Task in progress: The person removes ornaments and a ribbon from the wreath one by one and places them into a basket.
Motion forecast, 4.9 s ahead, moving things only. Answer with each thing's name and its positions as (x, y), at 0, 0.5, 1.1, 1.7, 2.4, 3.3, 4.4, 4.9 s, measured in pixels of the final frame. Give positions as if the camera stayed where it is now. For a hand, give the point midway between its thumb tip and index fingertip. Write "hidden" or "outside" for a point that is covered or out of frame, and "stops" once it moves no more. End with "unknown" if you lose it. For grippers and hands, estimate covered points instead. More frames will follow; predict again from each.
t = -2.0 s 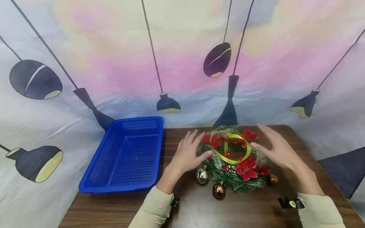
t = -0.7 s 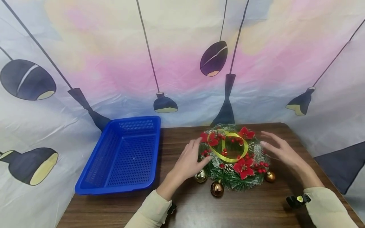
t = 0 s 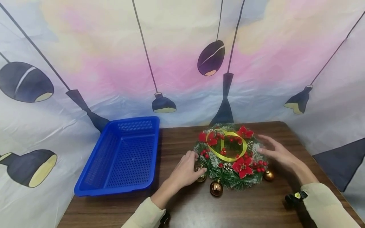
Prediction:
pale gold ball ornament: (201, 177) (200, 176) (200, 175) (199, 174) (199, 166) (185, 145) (140, 147) (142, 157)
left hand: (198, 164) (199, 171) (198, 171) (198, 173) (197, 165) (181, 145) (135, 145) (138, 157)

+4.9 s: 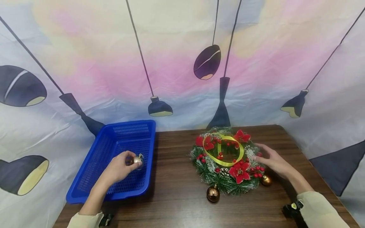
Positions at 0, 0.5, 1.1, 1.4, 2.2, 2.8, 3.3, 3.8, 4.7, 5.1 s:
pale gold ball ornament: (137, 162) (139, 172) stops
shiny copper ball ornament: (213, 194) (213, 194) (213, 194) (213, 194) (213, 195) (213, 194) (212, 193) (209, 181) (177, 150) (160, 142)
left hand: (133, 161) (132, 153) (173, 159) (189, 166) (209, 190) (213, 194) (212, 193) (209, 180) (174, 149) (157, 140)

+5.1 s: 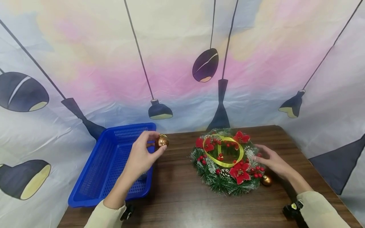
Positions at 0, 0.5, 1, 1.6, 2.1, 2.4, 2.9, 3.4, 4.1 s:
shiny copper ball ornament: (162, 142) (149, 143) (144, 147) (139, 150) (141, 146) stops
left hand: (158, 142) (146, 142) (139, 146) (137, 151) (137, 151) (141, 147) (162, 150) (183, 154) (201, 158)

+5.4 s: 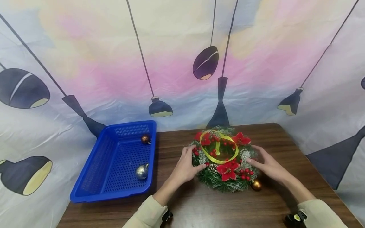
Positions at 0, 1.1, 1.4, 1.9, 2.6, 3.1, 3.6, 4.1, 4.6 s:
left hand: (196, 154) (192, 148) (201, 151) (228, 173) (241, 201) (244, 197) (248, 194) stops
right hand: (246, 152) (247, 153) (249, 145) (242, 144) stops

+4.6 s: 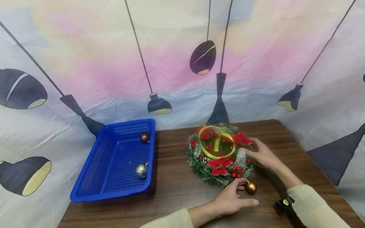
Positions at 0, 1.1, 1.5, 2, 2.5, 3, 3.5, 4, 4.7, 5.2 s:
matte orange-gold ball ornament: (251, 188) (246, 197) (247, 189) (246, 182) (238, 187) (244, 181) (245, 177) (240, 171) (242, 173) (245, 179)
left hand: (248, 190) (245, 197) (246, 189) (245, 181) (237, 189) (242, 183) (243, 178) (239, 171) (240, 173) (243, 179)

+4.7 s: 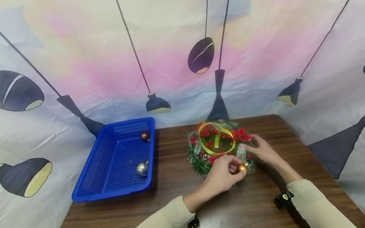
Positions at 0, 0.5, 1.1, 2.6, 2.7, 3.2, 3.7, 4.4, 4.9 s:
matte orange-gold ball ornament: (242, 169) (245, 175) (245, 173) (239, 155) (241, 155) (237, 157) (243, 160) (248, 164) (248, 162)
left hand: (240, 170) (243, 175) (242, 173) (238, 155) (239, 155) (237, 157) (243, 161) (248, 166) (247, 162)

